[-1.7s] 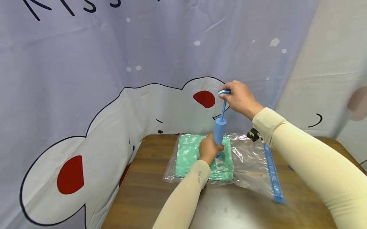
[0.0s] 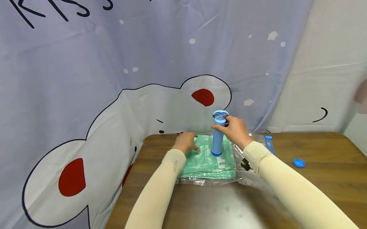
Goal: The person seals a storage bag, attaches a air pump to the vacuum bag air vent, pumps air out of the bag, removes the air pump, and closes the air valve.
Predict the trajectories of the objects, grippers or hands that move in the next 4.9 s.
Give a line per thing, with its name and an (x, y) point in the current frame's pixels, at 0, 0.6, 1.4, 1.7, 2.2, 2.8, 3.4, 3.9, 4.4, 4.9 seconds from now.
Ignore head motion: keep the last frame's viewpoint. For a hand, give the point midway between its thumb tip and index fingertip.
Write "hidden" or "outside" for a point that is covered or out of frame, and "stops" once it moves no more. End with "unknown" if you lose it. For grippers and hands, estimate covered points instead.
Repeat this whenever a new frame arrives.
left hand: (199, 143) (185, 155) stops

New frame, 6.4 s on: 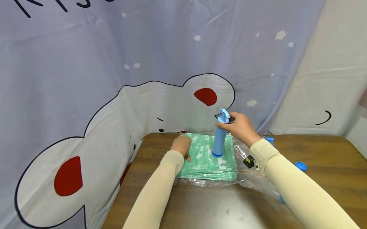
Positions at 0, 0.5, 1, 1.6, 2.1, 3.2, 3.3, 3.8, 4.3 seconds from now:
left hand: (185, 154) (191, 150) (222, 134) (220, 133) stops

